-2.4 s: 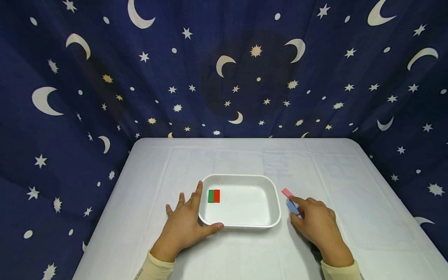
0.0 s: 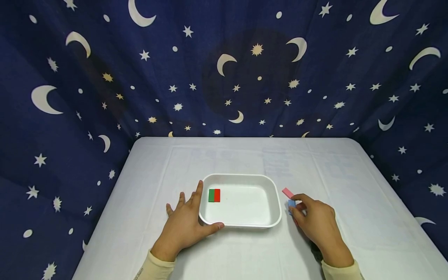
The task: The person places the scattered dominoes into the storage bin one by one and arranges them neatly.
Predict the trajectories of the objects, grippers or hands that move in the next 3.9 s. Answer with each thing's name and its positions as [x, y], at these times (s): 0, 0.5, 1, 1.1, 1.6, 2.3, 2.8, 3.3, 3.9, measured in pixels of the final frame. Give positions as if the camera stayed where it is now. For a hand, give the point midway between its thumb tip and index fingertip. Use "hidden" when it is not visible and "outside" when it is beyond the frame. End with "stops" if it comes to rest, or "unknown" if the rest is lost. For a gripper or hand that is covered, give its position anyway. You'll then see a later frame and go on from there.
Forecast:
light blue domino: [291, 205] [291, 200] [290, 192] [290, 190] [287, 184] [248, 177] [225, 184] [222, 197] [219, 197]
right hand: [299, 204] [298, 201] [299, 193] [299, 191] [295, 185] [255, 179] [233, 186] [231, 192] [230, 193]

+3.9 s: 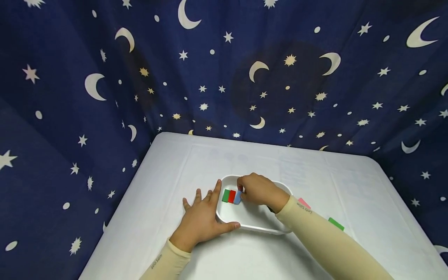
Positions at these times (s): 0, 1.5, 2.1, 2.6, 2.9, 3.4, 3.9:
right hand: [249, 195] [246, 201] [249, 200] [262, 196] [276, 198] [299, 207] [313, 208]

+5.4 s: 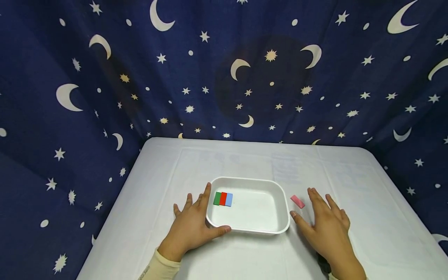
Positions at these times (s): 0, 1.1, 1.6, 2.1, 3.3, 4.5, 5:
pink domino: [298, 201] [296, 201] [290, 206] [291, 208] [291, 211] [292, 221] [292, 222]
right hand: [309, 202] [302, 217] [302, 215] [303, 215] [302, 220] [297, 222] [297, 222]

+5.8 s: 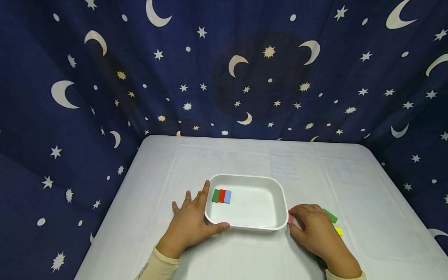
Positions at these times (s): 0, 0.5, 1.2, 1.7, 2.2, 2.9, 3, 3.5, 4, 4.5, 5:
pink domino: [290, 219] [291, 218] [291, 217] [291, 218] [292, 217] [291, 218] [291, 218] [289, 212] [291, 184] [270, 180] [252, 177]
right hand: [298, 220] [296, 219] [295, 218] [295, 218] [296, 217] [294, 219] [294, 219] [293, 211] [298, 185] [277, 180] [259, 177]

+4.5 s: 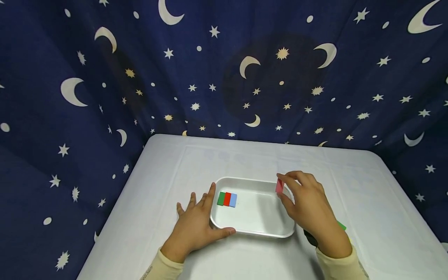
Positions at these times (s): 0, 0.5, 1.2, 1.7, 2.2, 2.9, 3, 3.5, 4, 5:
pink domino: [279, 186] [261, 182] [238, 191] [240, 200] stops
right hand: [287, 187] [268, 182] [244, 192] [246, 199] [245, 201] [243, 202] [243, 202] [242, 200] [245, 202] [281, 214]

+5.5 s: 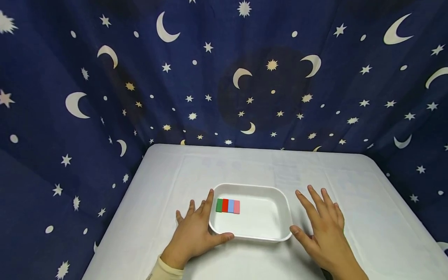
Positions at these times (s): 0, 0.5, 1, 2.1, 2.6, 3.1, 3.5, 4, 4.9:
right hand: [301, 211] [310, 205] [308, 205] [315, 221] [318, 224] [319, 223] [318, 223] [326, 222] [324, 223]

